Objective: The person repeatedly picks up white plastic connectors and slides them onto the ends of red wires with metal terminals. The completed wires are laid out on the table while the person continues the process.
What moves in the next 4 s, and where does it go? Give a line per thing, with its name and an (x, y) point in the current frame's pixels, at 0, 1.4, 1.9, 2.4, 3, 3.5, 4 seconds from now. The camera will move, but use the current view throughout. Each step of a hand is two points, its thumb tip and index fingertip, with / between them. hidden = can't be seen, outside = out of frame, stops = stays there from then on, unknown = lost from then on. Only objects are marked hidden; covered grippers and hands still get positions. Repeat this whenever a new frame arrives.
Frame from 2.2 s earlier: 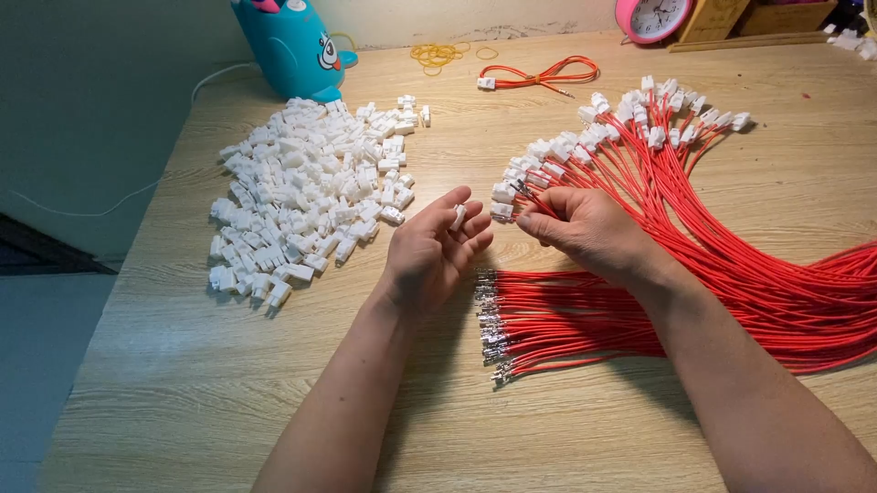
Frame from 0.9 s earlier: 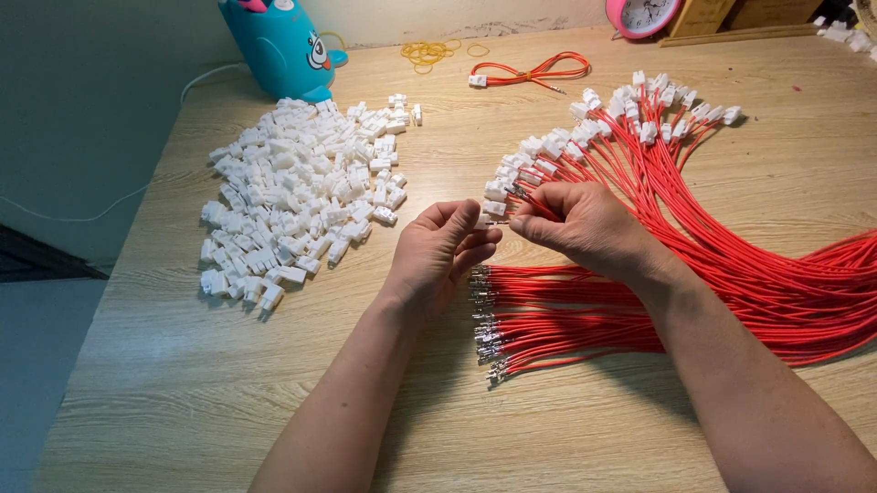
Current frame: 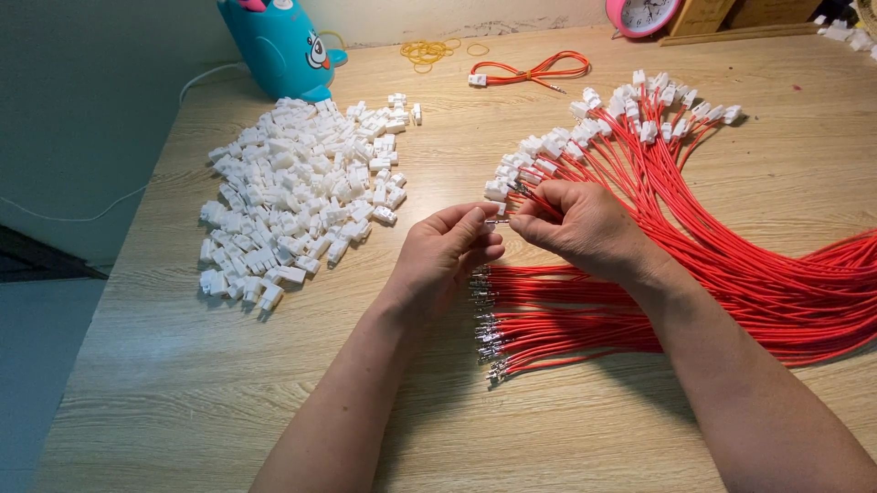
white plastic connector: (396, 197) (396, 197) (396, 197) (396, 197) hidden hidden (467, 210)
small bunch of red wires: (543, 205) (540, 205) (534, 212) (532, 213) (537, 201) (531, 188) (522, 197)
left hand: (484, 207)/(494, 210) (494, 221)/(496, 200) (503, 224)/(502, 206) (492, 219)/(492, 205) (406, 207)/(394, 198) (416, 215)/(411, 207) (465, 213)/(472, 192)
right hand: (517, 227)/(517, 225) (519, 228)/(518, 225) (509, 227)/(506, 226) (508, 224)/(511, 226) (523, 215)/(528, 206) (529, 203)/(529, 200) (510, 208)/(510, 213)

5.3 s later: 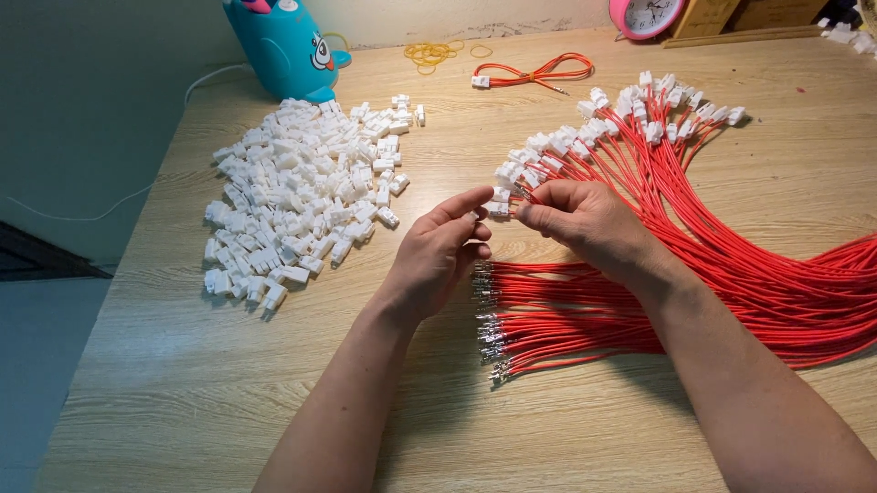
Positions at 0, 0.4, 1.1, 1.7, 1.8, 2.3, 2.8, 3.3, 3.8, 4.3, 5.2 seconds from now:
white plastic connector: (478, 216) (483, 216) (487, 218) (490, 215) (492, 213) (493, 214) (492, 217) (495, 216) (495, 210) (481, 251) hidden
small bunch of red wires: (529, 200) (535, 200) (537, 207) (535, 201) (536, 201) (537, 203) (537, 207) (536, 205) (543, 193) (532, 217) (540, 193)
left hand: (472, 223)/(488, 194) (493, 224)/(481, 178) (499, 227)/(491, 186) (501, 224)/(492, 192) (502, 224)/(495, 199) (500, 226)/(498, 205) (500, 227)/(498, 206) (501, 226)/(499, 205) (428, 222)/(435, 185) (387, 221)/(396, 225) (476, 217)/(498, 214)
right hand: (517, 213)/(520, 218) (521, 214)/(528, 224) (519, 228)/(522, 229) (513, 216)/(512, 220) (515, 217)/(516, 222) (516, 224)/(519, 226) (514, 226)/(515, 230) (510, 222)/(512, 225) (528, 200)/(524, 195) (513, 227)/(509, 214) (524, 205)/(525, 218)

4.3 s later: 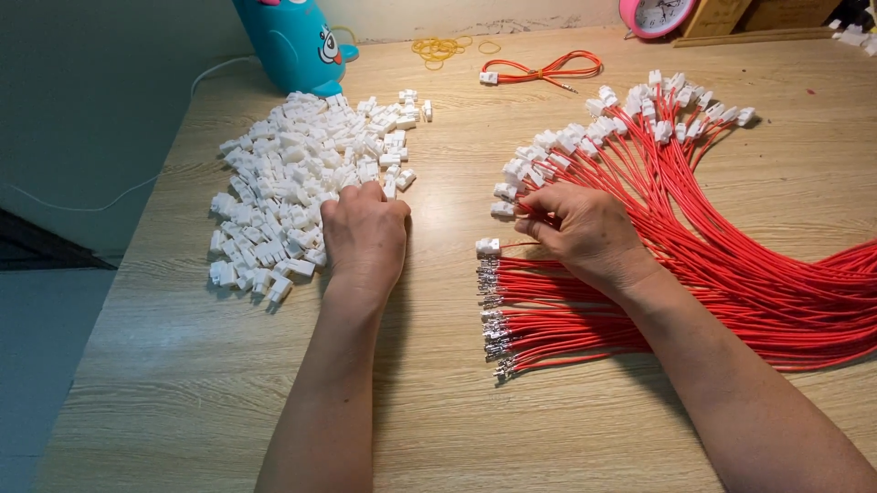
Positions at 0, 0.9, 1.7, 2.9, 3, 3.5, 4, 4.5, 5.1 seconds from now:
small bunch of red wires: (540, 214) (549, 189) (573, 173) (539, 205) (538, 197) (529, 217) (527, 209) (539, 199) (545, 201)
left hand: (393, 215)/(402, 219) (485, 212)/(507, 210) (533, 220)/(527, 225) (522, 204)/(526, 204) (515, 205)/(519, 209) (516, 212)/(524, 205) (507, 210)/(509, 204) (478, 230)/(482, 187) (495, 207)/(490, 192)
right hand: (520, 223)/(517, 210) (533, 201)/(533, 214) (561, 180)/(547, 177) (530, 212)/(526, 230) (528, 200)/(523, 210) (518, 224)/(506, 212) (526, 214)/(518, 223) (529, 208)/(532, 207) (526, 221)/(530, 217)

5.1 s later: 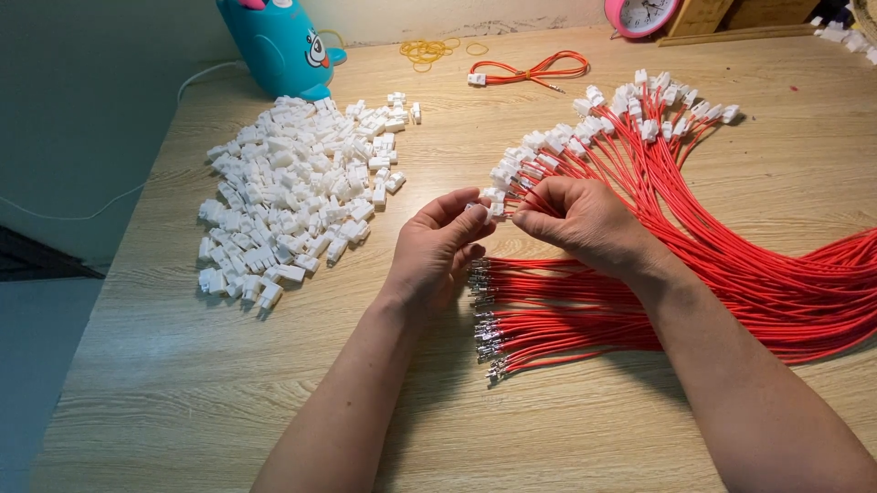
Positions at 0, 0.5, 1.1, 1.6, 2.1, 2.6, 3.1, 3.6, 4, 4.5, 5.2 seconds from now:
white plastic connector: (476, 210) (491, 211) (498, 215) (499, 217) (499, 214) (499, 212) (495, 208) (495, 208) (495, 208) hidden hidden
white plastic connector: (395, 182) (395, 182) (395, 182) (395, 182) (395, 182) (395, 182) (433, 188) (474, 194) (477, 211) (486, 208) (500, 213)
small bunch of red wires: (533, 203) (543, 199) (537, 207) (538, 207) (530, 202) (530, 200) (555, 173) (522, 196) (521, 193) (531, 205) (539, 204)
left hand: (483, 210)/(479, 195) (480, 206)/(481, 203) (494, 208)/(493, 204) (496, 209)/(495, 207) (496, 210)/(495, 202) (496, 212)/(493, 200) (400, 180)/(391, 180) (479, 200)/(484, 172) (469, 192)/(469, 198) (472, 199)/(479, 192) (486, 205)/(489, 198)
right hand: (515, 223)/(518, 219) (517, 223)/(515, 216) (518, 230)/(516, 224) (518, 229)/(520, 227) (519, 219)/(520, 222) (517, 215)/(516, 216) (536, 182)/(539, 174) (509, 206)/(509, 212) (519, 201)/(510, 204) (519, 223)/(517, 221) (518, 226)/(517, 225)

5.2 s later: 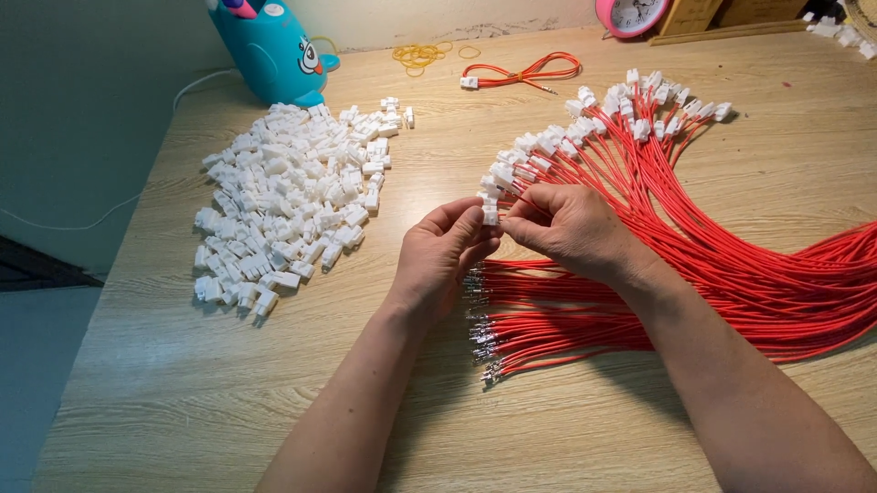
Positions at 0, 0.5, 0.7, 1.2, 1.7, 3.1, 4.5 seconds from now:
white plastic connector: (371, 201) (371, 201) (371, 201) (371, 201) (371, 201) hidden (464, 207)
small bunch of red wires: (529, 207) (529, 204) (531, 204) (526, 201) (531, 199) (524, 172) (499, 211)
left hand: (477, 209)/(480, 202) (483, 209)/(482, 204) (486, 210)/(485, 205) (483, 214)/(484, 198) (483, 214)/(482, 198) (394, 194)/(387, 191) (453, 207)/(455, 192)
right hand: (508, 228)/(508, 228) (510, 228)/(510, 229) (511, 227)/(511, 228) (511, 221)/(510, 226) (514, 226)/(515, 228) (524, 176)/(520, 163) (508, 219)/(505, 224)

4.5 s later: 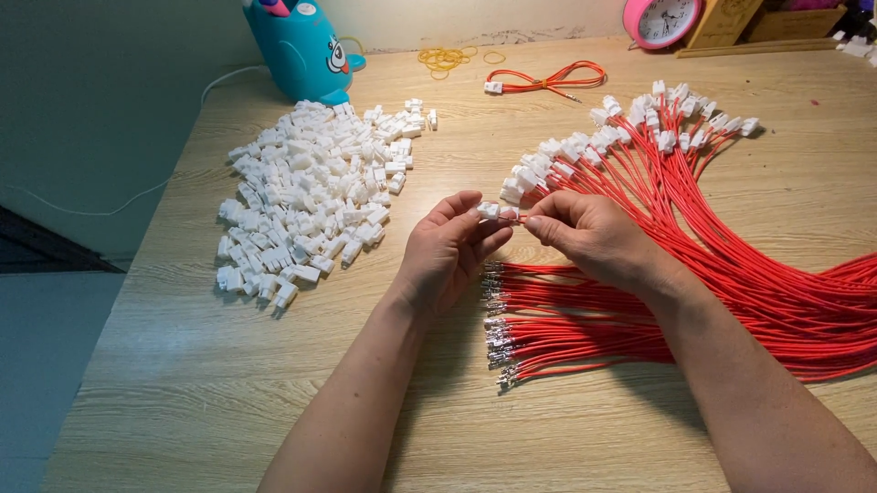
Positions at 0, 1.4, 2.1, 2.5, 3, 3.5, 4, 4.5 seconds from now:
white plastic connector: (488, 211) (507, 219) (509, 223) (513, 219) (513, 222) (513, 223) (515, 219) (507, 215)
small bunch of red wires: (522, 216) (529, 217) (530, 217) (530, 216) (529, 218) (529, 221) (530, 217) (545, 219)
left hand: (475, 211)/(478, 195) (502, 224)/(504, 206) (508, 228)/(510, 210) (507, 221)/(509, 206) (506, 225)/(508, 209) (511, 226)/(513, 210) (509, 223)/(511, 207) (425, 192)/(423, 170)
right hand: (531, 225)/(527, 229) (531, 224)/(530, 223) (527, 228)/(527, 227) (533, 225)/(532, 221) (527, 225)/(527, 225) (525, 232)/(526, 229) (521, 227)/(520, 226) (558, 199)/(558, 189)

